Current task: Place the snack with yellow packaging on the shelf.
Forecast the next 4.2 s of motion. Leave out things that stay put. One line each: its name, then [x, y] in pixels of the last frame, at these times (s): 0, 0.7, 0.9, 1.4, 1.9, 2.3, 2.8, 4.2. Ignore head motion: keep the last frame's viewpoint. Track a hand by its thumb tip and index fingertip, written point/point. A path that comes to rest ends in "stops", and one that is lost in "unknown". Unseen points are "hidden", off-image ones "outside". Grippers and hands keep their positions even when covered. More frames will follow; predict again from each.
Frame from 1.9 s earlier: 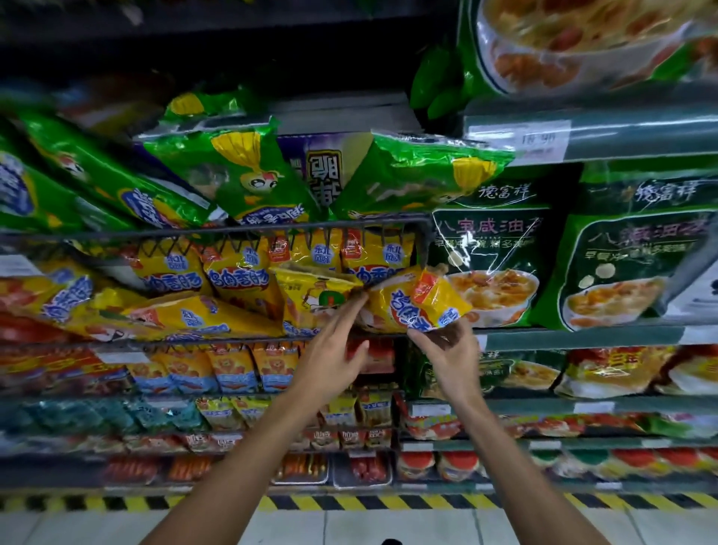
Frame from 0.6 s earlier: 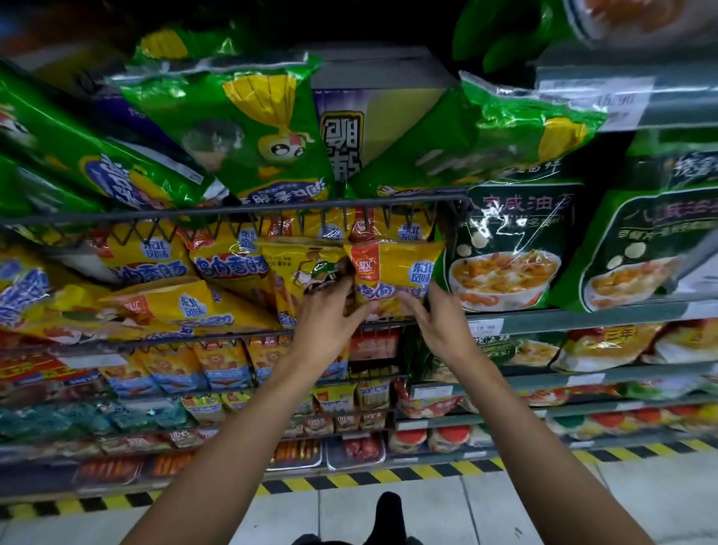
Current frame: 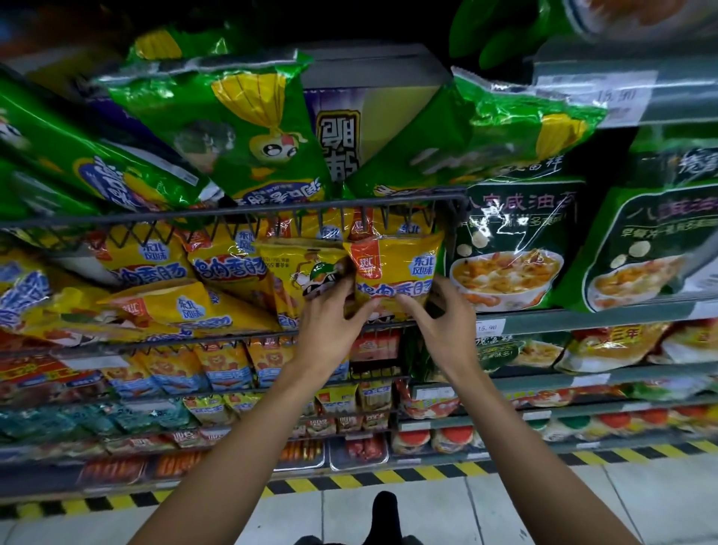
yellow chicken sausage pack: [301, 279] [301, 279] [301, 279] [301, 279] [301, 279] [301, 279] [317, 289] [356, 336]
left hand: [379, 297]/[360, 276] [372, 300]/[354, 277] [374, 304]/[356, 280] [387, 326]/[378, 280] [389, 317]/[383, 267] [387, 318]/[390, 265] [307, 330]/[259, 275] [258, 349]/[256, 328]
right hand: [401, 293]/[417, 276] [418, 280]/[418, 287] [418, 283]/[425, 303] [396, 313]/[407, 272] [394, 293]/[412, 247] [396, 287]/[414, 242] [325, 337]/[352, 288] [367, 352]/[365, 327]

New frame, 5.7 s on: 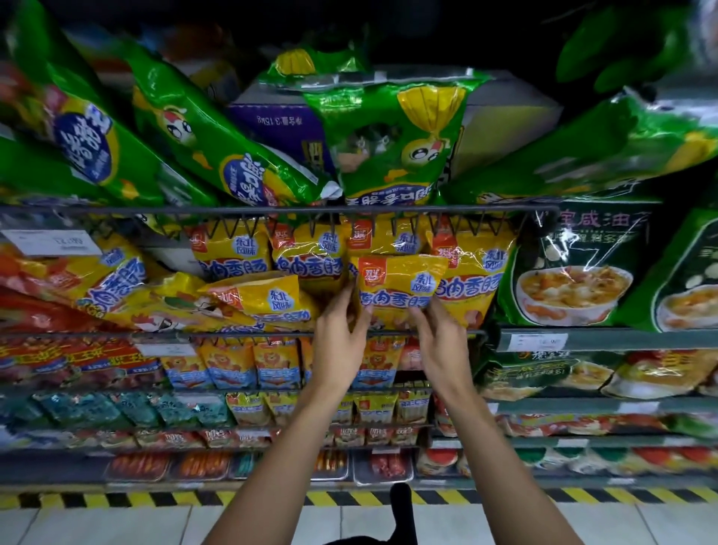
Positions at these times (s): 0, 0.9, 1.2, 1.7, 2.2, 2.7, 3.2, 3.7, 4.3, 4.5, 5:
yellow chicken sausage pack: [396, 291] [392, 279] [392, 271] [390, 280] [390, 284] [388, 275] [390, 283] stops
yellow chicken sausage pack: [264, 301] [264, 301] [264, 301] [264, 301] [264, 301] [264, 301] [264, 301] [279, 298] [301, 287] stops
left hand: [372, 303]/[360, 276] [389, 322]/[380, 277] [394, 288]/[384, 242] [391, 321]/[358, 283] [380, 336]/[362, 283] [393, 326]/[392, 278] [264, 362]/[261, 325] [256, 356]/[234, 307] [294, 343]/[266, 285] [300, 340]/[273, 283] [290, 343]/[276, 287]
right hand: [415, 306]/[420, 306] [408, 311]/[416, 270] [397, 305]/[416, 263] [400, 331]/[426, 287] [397, 328]/[418, 284] [387, 321]/[406, 272] [315, 350]/[326, 299] [304, 321]/[316, 294] [323, 305]/[331, 305] [331, 303]/[331, 316] [341, 317]/[354, 296]

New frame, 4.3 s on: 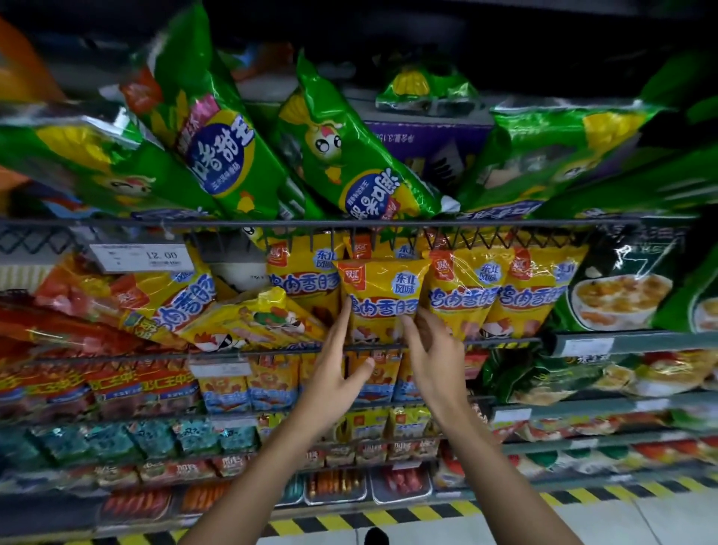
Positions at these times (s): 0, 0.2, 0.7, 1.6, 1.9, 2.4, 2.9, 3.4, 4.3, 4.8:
yellow chicken sausage pack: [256, 323] [256, 323] [256, 323] [256, 323] [256, 323] [257, 319] [238, 326] [305, 319] [296, 390] [307, 365]
left hand: [381, 355]/[350, 298] [384, 353]/[358, 296] [376, 355]/[368, 300] [354, 357]/[361, 315] [284, 384]/[291, 344] [239, 382]/[244, 338] [234, 381]/[240, 347] [262, 370]/[260, 335] [296, 373]/[294, 358] [269, 385]/[271, 342]
right hand: [407, 317]/[406, 316] [411, 315]/[404, 327] [425, 328]/[433, 307] [386, 340]/[405, 298] [338, 365]/[342, 319] [288, 342]/[305, 305] [282, 335]/[289, 306] [297, 349]/[307, 341] [312, 417]/[334, 359] [330, 385]/[335, 362]

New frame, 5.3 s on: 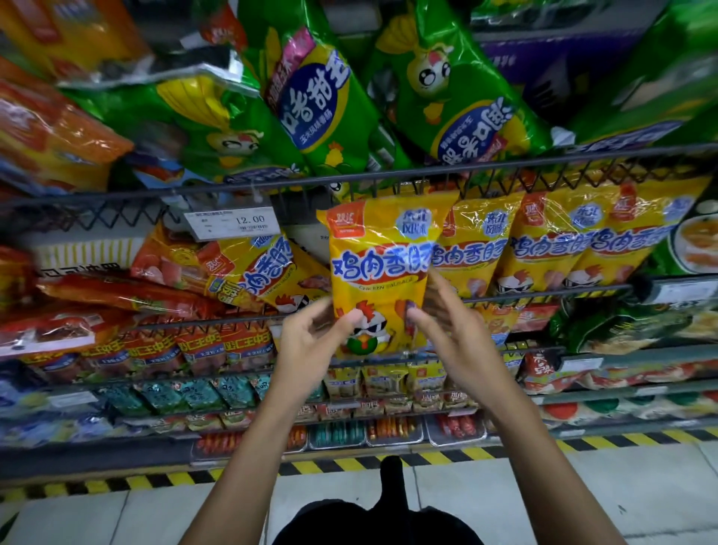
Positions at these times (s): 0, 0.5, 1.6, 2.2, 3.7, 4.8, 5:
yellow chicken sausage pack: [379, 273] [379, 253] [383, 258] [382, 251] [391, 241] [378, 253] [378, 253]
left hand: [353, 316]/[358, 305] [357, 279]/[360, 269] [361, 286]/[361, 287] [376, 300]/[373, 251] [392, 270]/[394, 219] [248, 318]/[243, 287] [251, 325]/[233, 295]
right hand: [410, 312]/[430, 261] [407, 278]/[421, 240] [421, 277]/[424, 263] [392, 288]/[405, 237] [414, 276]/[432, 232] [280, 295]/[299, 246] [276, 289]/[292, 240]

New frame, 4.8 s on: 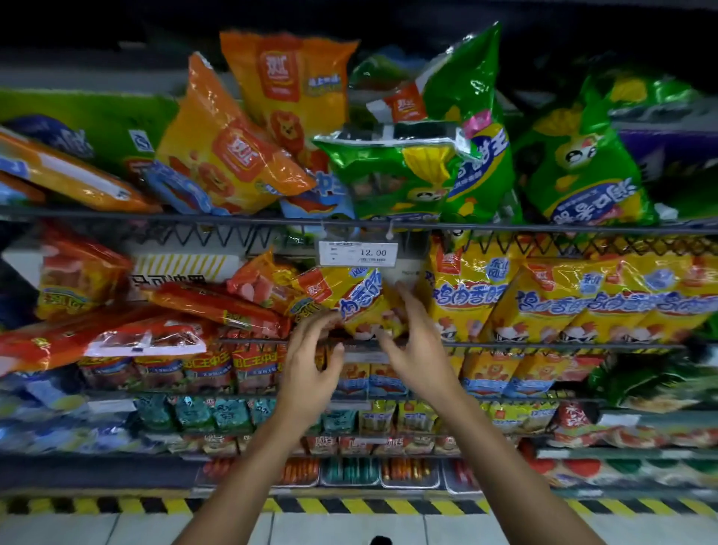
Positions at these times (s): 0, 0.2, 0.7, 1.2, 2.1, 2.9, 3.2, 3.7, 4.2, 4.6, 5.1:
yellow chicken sausage pack: [353, 298] [350, 297] [351, 301] [373, 338] [382, 302] [381, 300] [381, 298] [383, 288] [384, 288] [384, 291] [382, 283]
left hand: [340, 342]/[339, 312] [335, 349]/[320, 319] [347, 332]/[336, 309] [362, 358]/[355, 313] [376, 316]/[370, 301] [368, 325]/[364, 312] [360, 328]/[350, 323] [363, 324]/[340, 346] [360, 321]/[348, 342] [362, 322]/[349, 342] [367, 321]/[374, 278]
right hand: [376, 324]/[396, 279] [367, 317]/[385, 273] [373, 323]/[382, 291] [403, 355]/[384, 310] [382, 313]/[408, 294] [394, 324]/[406, 325] [399, 324]/[407, 312] [381, 345]/[412, 311] [378, 338]/[414, 305] [377, 346]/[415, 308] [394, 328]/[393, 282]

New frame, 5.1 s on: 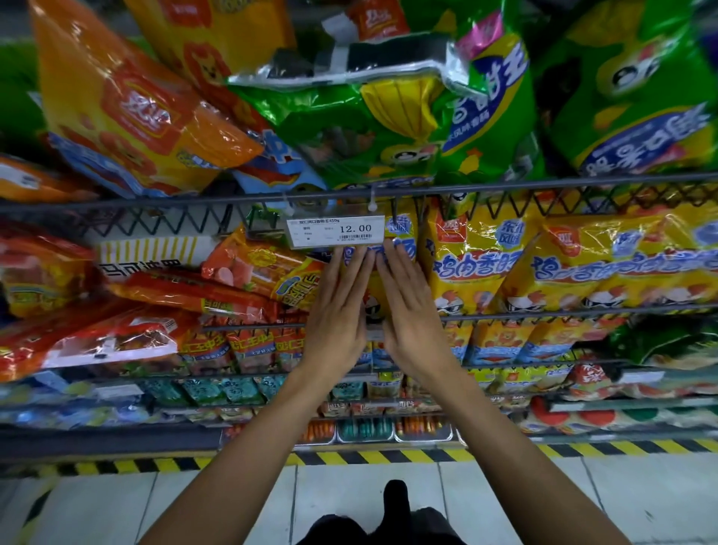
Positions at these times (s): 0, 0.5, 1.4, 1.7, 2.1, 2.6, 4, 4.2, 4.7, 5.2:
orange Marco Polo sausage pack: [267, 271] [267, 271] [267, 276] [270, 276] [271, 279] [251, 300] [321, 450] [316, 455] [310, 388] [289, 356]
left hand: [360, 300]/[364, 252] [348, 323]/[354, 276] [261, 365]/[255, 312] [256, 367]/[257, 319] [255, 360]/[260, 319] [266, 352]/[253, 310] [297, 451]/[316, 409] [298, 450]/[316, 411] [255, 429]/[242, 383] [271, 390]/[262, 349]
right hand: [391, 307]/[386, 256] [370, 320]/[380, 270] [296, 317]/[308, 268] [289, 296]/[298, 249] [294, 279]/[303, 262] [296, 296]/[298, 279] [324, 467]/[326, 406] [320, 469]/[329, 418] [339, 422]/[341, 410] [311, 392]/[318, 356]

